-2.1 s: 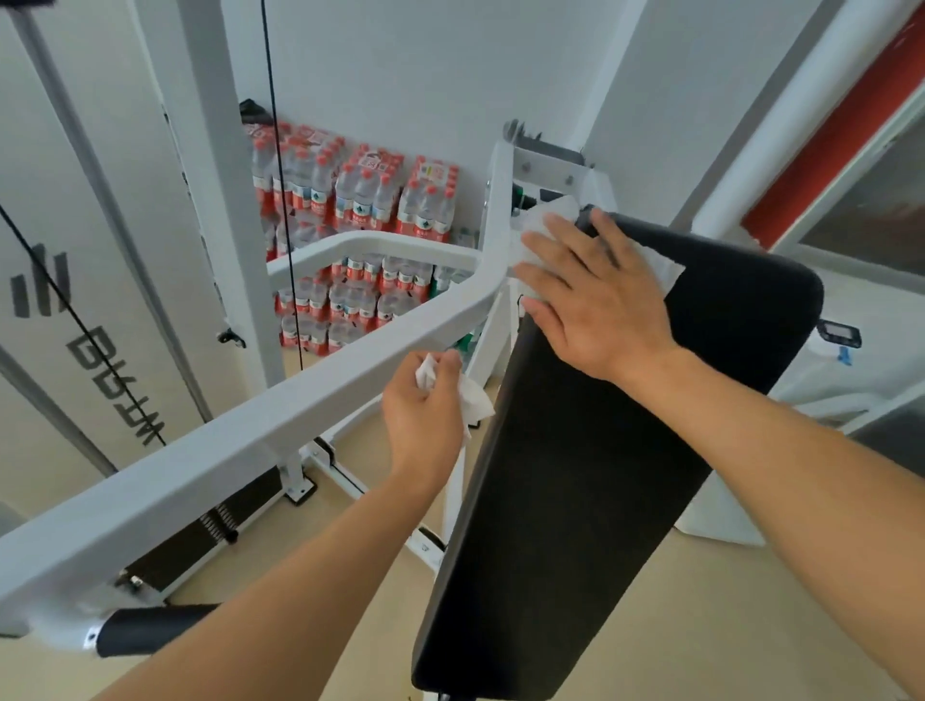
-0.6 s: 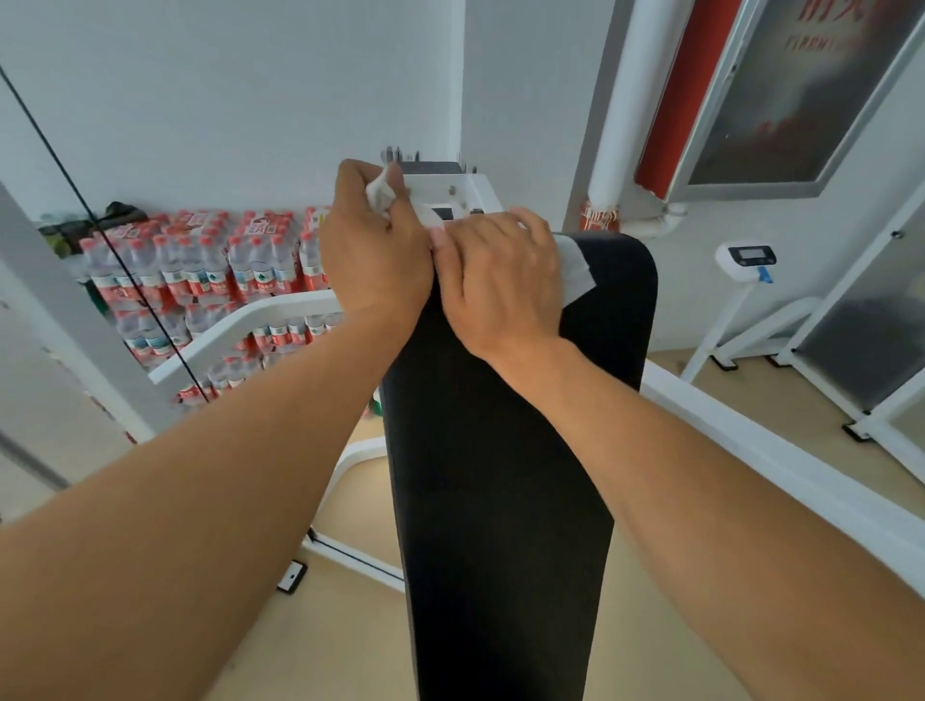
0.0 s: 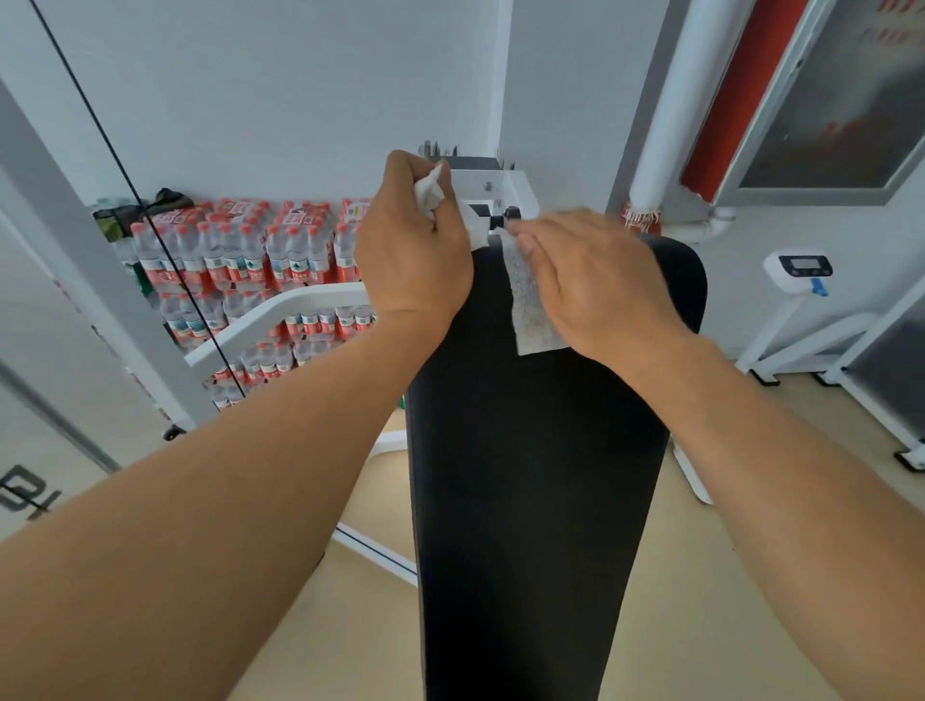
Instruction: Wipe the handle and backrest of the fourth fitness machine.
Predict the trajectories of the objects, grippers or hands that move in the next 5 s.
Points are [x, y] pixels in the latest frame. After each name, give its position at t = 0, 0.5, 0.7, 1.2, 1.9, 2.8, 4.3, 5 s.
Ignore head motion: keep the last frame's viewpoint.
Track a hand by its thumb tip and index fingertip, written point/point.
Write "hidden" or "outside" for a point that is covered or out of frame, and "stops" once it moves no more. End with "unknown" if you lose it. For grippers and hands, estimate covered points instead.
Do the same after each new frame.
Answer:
flat white wipe: [535, 296] [496, 287] [519, 305] [637, 374] [581, 303] [404, 477] [400, 666] outside
crumpled white wipe: [432, 192] [430, 191] [437, 197] [447, 195] [385, 314] outside outside outside
left hand: [435, 175]/[432, 194] [431, 177]/[431, 193] [440, 177]/[435, 194] [449, 175]/[438, 188] [377, 298]/[385, 305] outside outside outside
right hand: [532, 234]/[525, 221] [519, 222]/[518, 239] [530, 238]/[528, 233] [618, 384]/[673, 353] [541, 330]/[587, 272] [400, 551]/[364, 496] outside outside

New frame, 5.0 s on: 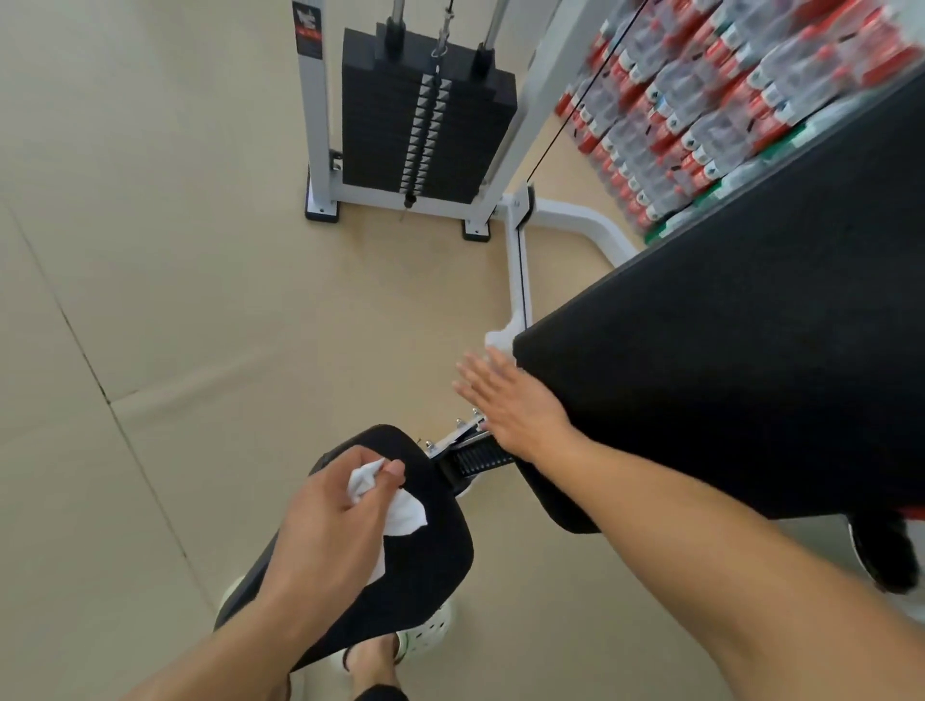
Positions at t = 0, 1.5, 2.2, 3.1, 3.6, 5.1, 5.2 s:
flat white wipe: [499, 347] [701, 411] hidden hidden hidden hidden hidden
crumpled white wipe: [384, 503] [333, 656] hidden hidden hidden hidden hidden
left hand: [389, 457]/[394, 491] [356, 575]/[382, 591] unknown
right hand: [473, 418]/[449, 373] [764, 520]/[685, 495] unknown

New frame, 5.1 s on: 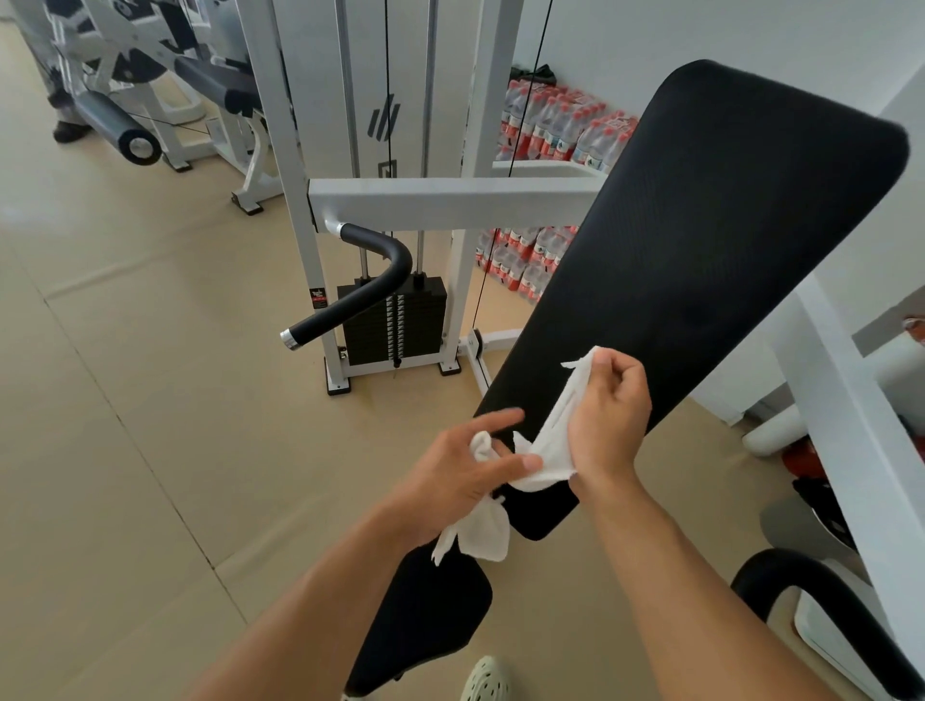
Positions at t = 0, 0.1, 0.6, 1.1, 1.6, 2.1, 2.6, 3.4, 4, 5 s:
flat white wipe: [556, 428] [558, 427] [539, 419] [642, 417] [597, 408] [635, 385] [712, 290] [697, 327] [761, 253] [766, 250]
crumpled white wipe: [478, 513] [478, 520] [458, 485] [428, 467] [512, 452] [542, 419] [607, 365] [592, 355] [576, 331] [762, 210]
left hand: [539, 456]/[535, 419] [546, 464]/[548, 468] [507, 424]/[471, 426] [464, 392]/[444, 437] [581, 391]/[558, 408] [592, 355]/[577, 358] [645, 305]/[630, 306] [627, 298]/[614, 305] [617, 282]/[604, 291] [778, 199]/[770, 206]
right hand: [607, 354]/[595, 352] [605, 346]/[593, 346] [631, 356]/[615, 359] [679, 361]/[654, 361] [643, 336]/[580, 350] [698, 367]/[674, 368] [683, 314]/[681, 310] [694, 331]/[725, 266] [698, 227]/[783, 189] [697, 288]/[694, 245]

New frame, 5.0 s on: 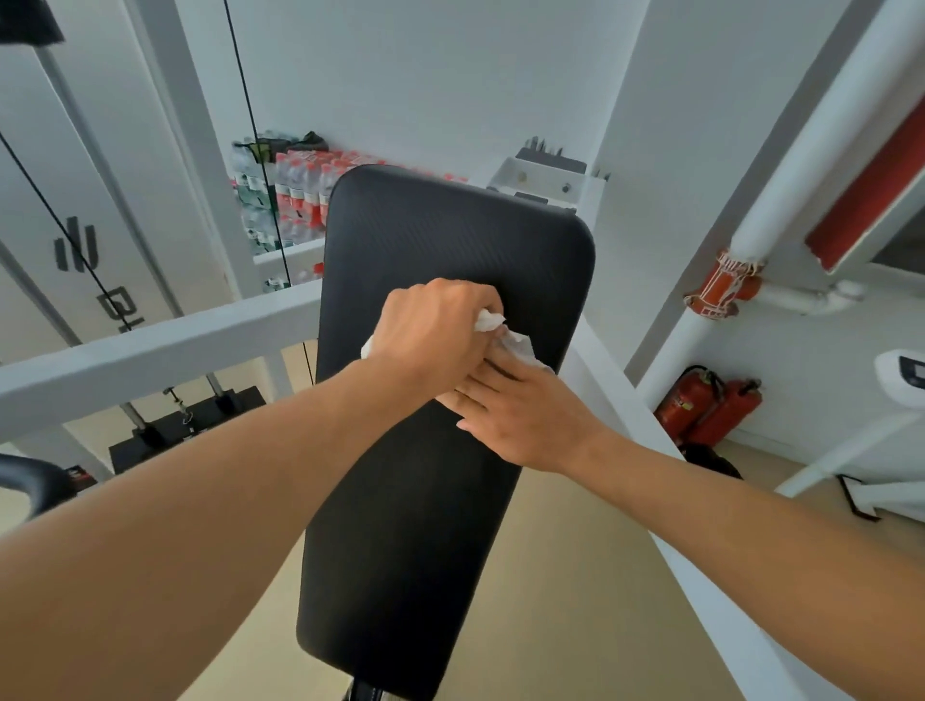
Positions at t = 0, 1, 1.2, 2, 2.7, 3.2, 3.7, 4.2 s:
flat white wipe: [513, 351] [518, 241] [476, 295] [492, 331] [453, 341] [415, 438] [376, 353] [430, 536]
crumpled white wipe: [484, 321] [356, 381] [352, 409] [260, 506] [258, 545] [270, 579] [281, 638] outside
left hand: [493, 308]/[492, 313] [386, 332]/[369, 341] [384, 358]/[367, 369] [286, 445]/[283, 457] [269, 461]/[274, 479] [284, 497]/[292, 525] [291, 554]/[296, 582] [287, 662]/[297, 683]
right hand: [461, 410]/[439, 365] [458, 262]/[468, 180] [424, 355]/[433, 276] [455, 396]/[441, 322] [424, 406]/[402, 334] [389, 500]/[353, 442] [309, 391]/[302, 309] [430, 601]/[386, 560]

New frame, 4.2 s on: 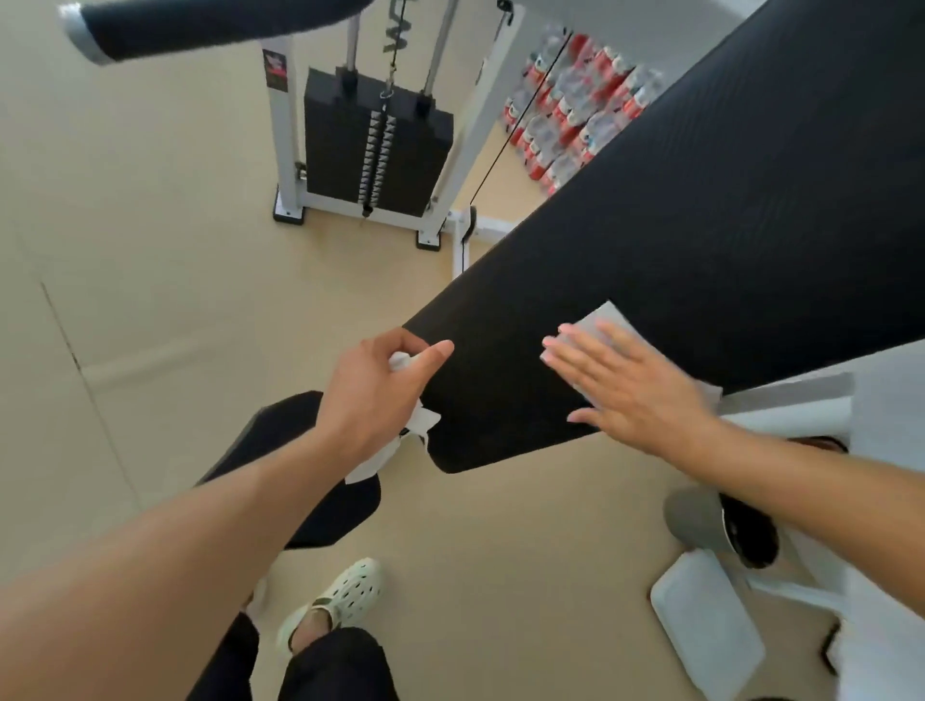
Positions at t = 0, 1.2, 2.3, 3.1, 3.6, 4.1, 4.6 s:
flat white wipe: [619, 351] [433, 414] [526, 339] [700, 90] outside outside [726, 319]
crumpled white wipe: [406, 416] [311, 488] [405, 436] [454, 334] [593, 319] [710, 366] [590, 423]
left hand: [447, 338]/[436, 363] [330, 446]/[331, 462] [435, 384]/[422, 378] [501, 250]/[478, 253] [698, 213]/[646, 206] [845, 262]/[780, 246] [668, 346]/[635, 339]
right hand: [568, 404]/[553, 337] [413, 463]/[393, 419] [482, 384]/[461, 326] [593, 72]/outside [809, 107]/outside outside [658, 405]/[649, 319]

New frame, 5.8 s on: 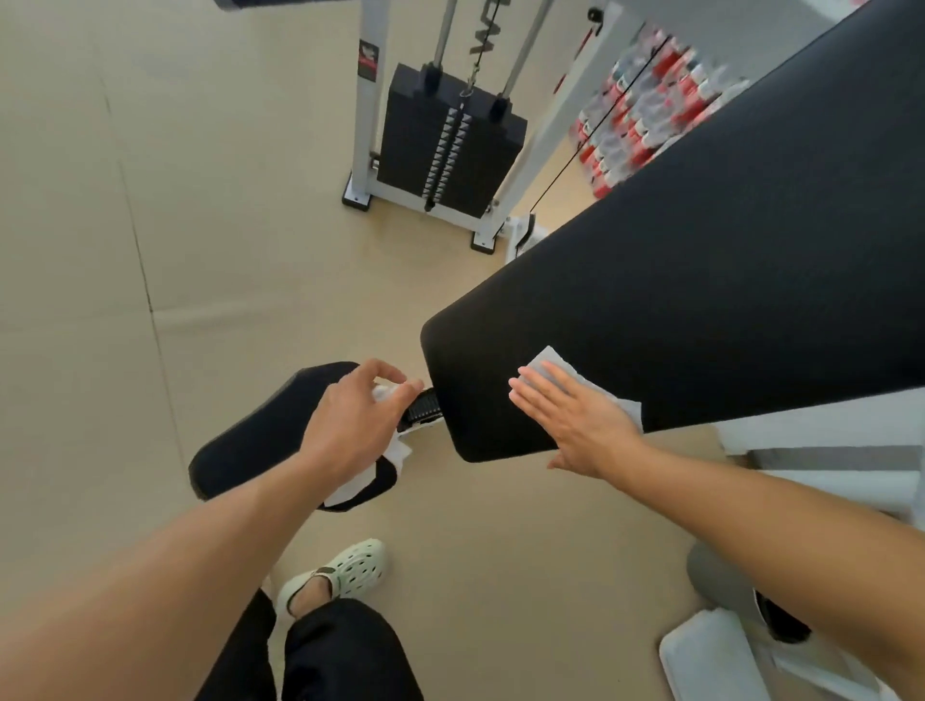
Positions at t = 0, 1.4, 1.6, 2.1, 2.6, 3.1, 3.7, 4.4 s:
flat white wipe: [571, 386] [294, 445] [320, 406] [337, 431] [296, 462] [316, 417] [248, 439] [249, 430]
crumpled white wipe: [386, 437] [216, 431] [219, 422] [221, 418] [224, 417] [217, 419] [201, 444] [190, 459]
left hand: [418, 375]/[405, 379] [233, 405]/[228, 413] [229, 406]/[226, 420] [224, 406]/[224, 426] [220, 405]/[223, 419] [225, 404]/[225, 416] [236, 404]/[243, 428] [213, 434]/[206, 446]
right hand: [538, 447]/[515, 383] [265, 446]/[287, 416] [285, 402]/[313, 378] [307, 417]/[335, 396] [260, 477]/[274, 444] [296, 419]/[305, 391] [255, 410]/[254, 407] [239, 447]/[248, 444]

